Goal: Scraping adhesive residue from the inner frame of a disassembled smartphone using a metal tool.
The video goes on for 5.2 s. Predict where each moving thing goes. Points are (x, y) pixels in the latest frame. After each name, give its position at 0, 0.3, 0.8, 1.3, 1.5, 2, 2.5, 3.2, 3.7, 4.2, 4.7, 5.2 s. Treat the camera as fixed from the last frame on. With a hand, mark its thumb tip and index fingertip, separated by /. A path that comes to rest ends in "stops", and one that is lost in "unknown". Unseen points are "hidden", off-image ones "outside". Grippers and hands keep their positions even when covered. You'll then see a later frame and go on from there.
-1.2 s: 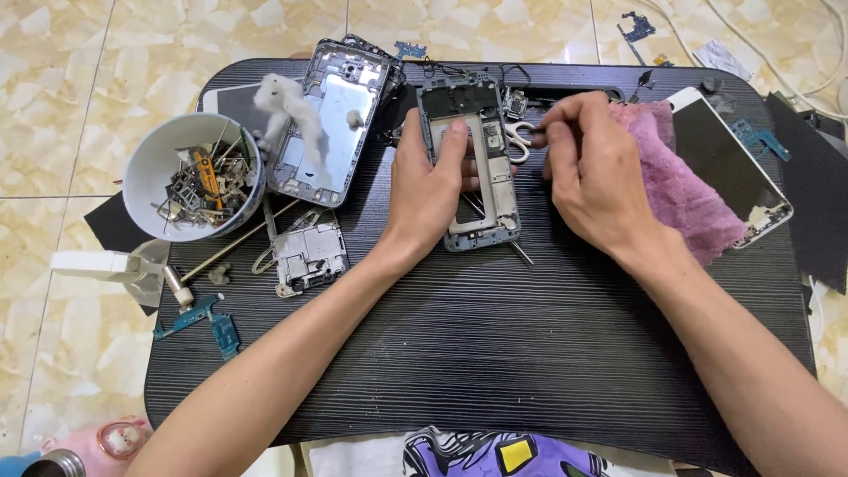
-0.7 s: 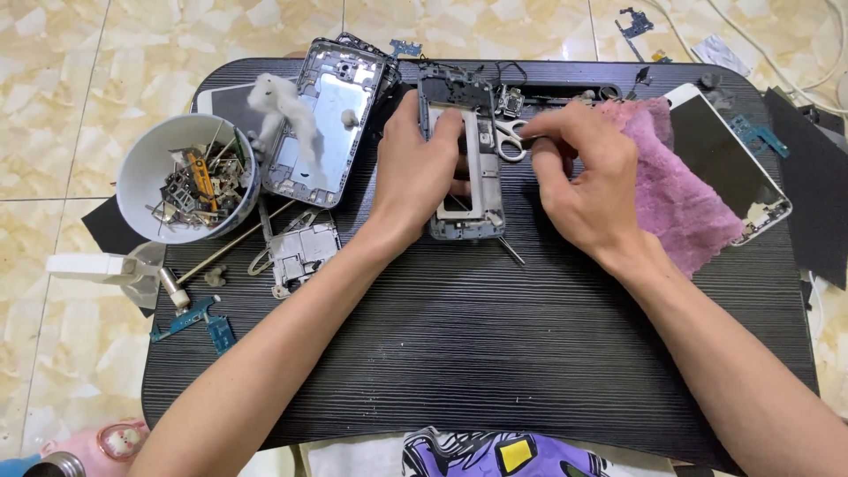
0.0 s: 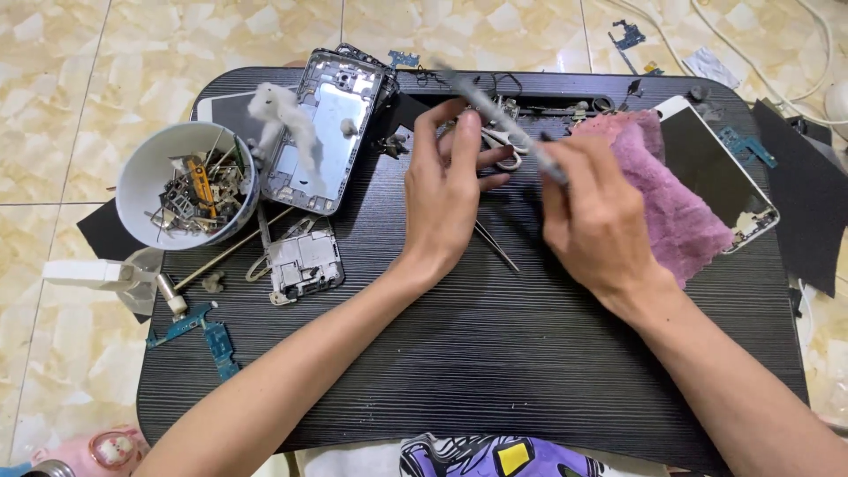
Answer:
gray smartphone inner frame with rectangular cutout: (501, 122) (596, 63) (575, 56) (452, 128) (452, 118) (465, 132) (485, 148) (486, 166) stops
left hand: (470, 119)/(463, 109) (499, 163)/(510, 146) (489, 160)/(502, 151) (484, 122)/(470, 103) (460, 139)/(452, 98) (481, 175)/(461, 114) (497, 159)/(471, 104) (507, 178)/(450, 76) stops
right hand: (546, 167)/(539, 151) (615, 89)/(593, 105) (597, 85)/(581, 99) (506, 175)/(496, 138) (501, 174)/(510, 153) (530, 140)/(549, 128) (534, 134)/(529, 125) (535, 140)/(522, 139) (534, 136)/(518, 137) (533, 140)/(517, 140) (536, 136)/(522, 139) (533, 134)/(515, 137)

